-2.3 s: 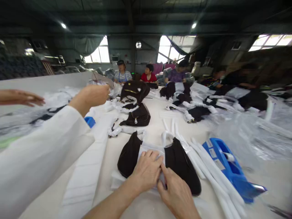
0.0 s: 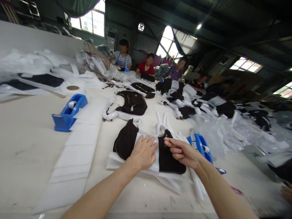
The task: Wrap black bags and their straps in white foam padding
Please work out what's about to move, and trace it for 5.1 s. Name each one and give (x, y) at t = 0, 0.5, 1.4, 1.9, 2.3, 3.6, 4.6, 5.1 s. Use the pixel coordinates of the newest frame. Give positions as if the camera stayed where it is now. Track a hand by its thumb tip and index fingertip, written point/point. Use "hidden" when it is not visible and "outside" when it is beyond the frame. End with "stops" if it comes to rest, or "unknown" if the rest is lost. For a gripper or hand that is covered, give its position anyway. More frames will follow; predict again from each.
piece of clear tape: (165, 139) (156, 139) (154, 139) hidden hidden hidden hidden hidden
piece of clear tape: hidden hidden hidden hidden hidden (203, 157) (140, 133) (140, 133)
right hand: (169, 140)/(167, 139) (158, 138)/(156, 138) (154, 139)/(157, 140) (153, 135)/(157, 140) (187, 136)/(185, 140) (199, 156)/(194, 155) (145, 131)/(142, 132) (142, 130)/(142, 133)

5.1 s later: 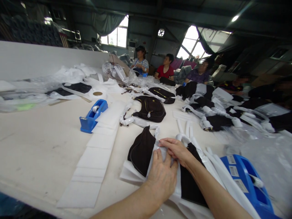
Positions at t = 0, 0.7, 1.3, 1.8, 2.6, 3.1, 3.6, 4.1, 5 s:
left hand: (177, 173)/(176, 159) (176, 171)/(175, 160) (175, 170)/(177, 160) (176, 169)/(180, 161) (177, 173)/(179, 164) (177, 172)/(178, 166) (177, 172)/(179, 166) (177, 172)/(179, 168) (175, 170)/(180, 165)
right hand: (160, 141)/(160, 144) (159, 144)/(162, 144) (201, 142)/(195, 143) (275, 197)/(278, 208) unknown

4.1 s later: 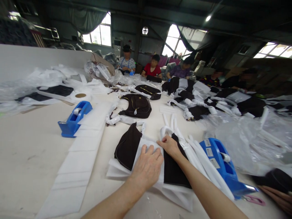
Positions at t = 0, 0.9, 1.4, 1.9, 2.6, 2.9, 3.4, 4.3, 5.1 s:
piece of clear tape: hidden hidden (252, 192) (205, 170) (143, 139) (143, 138) (142, 138) (142, 140) hidden
left hand: (160, 162)/(161, 158) (157, 160)/(162, 155) (158, 159)/(161, 155) (156, 164)/(157, 161) (158, 168)/(152, 153) (159, 168)/(153, 155) (158, 168)/(153, 156) (159, 167)/(152, 155) (111, 168)/(119, 154)
right hand: (157, 141)/(162, 142) (234, 162)/(231, 171) (278, 187)/(260, 189) (202, 166)/(196, 165) (145, 137)/(144, 139) (145, 135)/(144, 137) (143, 136)/(143, 138) (142, 137)/(146, 139) (180, 190)/(172, 176)

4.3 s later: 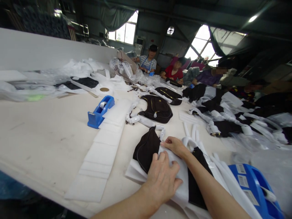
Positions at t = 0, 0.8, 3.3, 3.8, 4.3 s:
black bag wrapped in white foam padding: (172, 170) (174, 172) (187, 139) (185, 179) (194, 189)
left hand: (183, 181)/(175, 164) (132, 167)/(142, 155) (171, 143)/(157, 122) (184, 205)/(167, 177) outside/(183, 210)
right hand: (161, 142)/(165, 144) (205, 213)/(199, 195) unknown

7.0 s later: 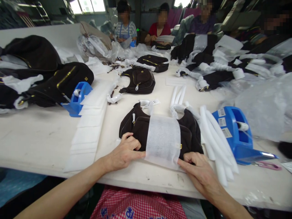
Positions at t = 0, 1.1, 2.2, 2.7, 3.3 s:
left hand: (133, 152)/(148, 156) (135, 155)/(140, 154) (132, 152)/(136, 152) (132, 152)/(135, 153) (133, 155)/(144, 156)
right hand: (186, 164)/(174, 162) (187, 168)/(183, 164) (188, 167)/(189, 165) (192, 170)/(190, 170) (194, 172)/(180, 166)

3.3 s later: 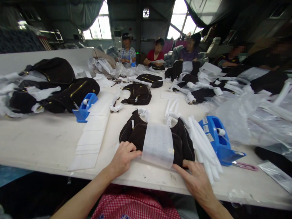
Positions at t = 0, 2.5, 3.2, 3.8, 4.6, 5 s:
left hand: (132, 155)/(142, 156) (128, 131)/(128, 137) (120, 146)/(120, 134) (121, 157)/(122, 154) (122, 150)/(125, 150) (122, 152)/(128, 151)
right hand: (185, 171)/(173, 166) (187, 146)/(194, 146) (196, 155)/(198, 152) (193, 184)/(188, 176) (187, 173)/(187, 171) (185, 172)/(187, 171)

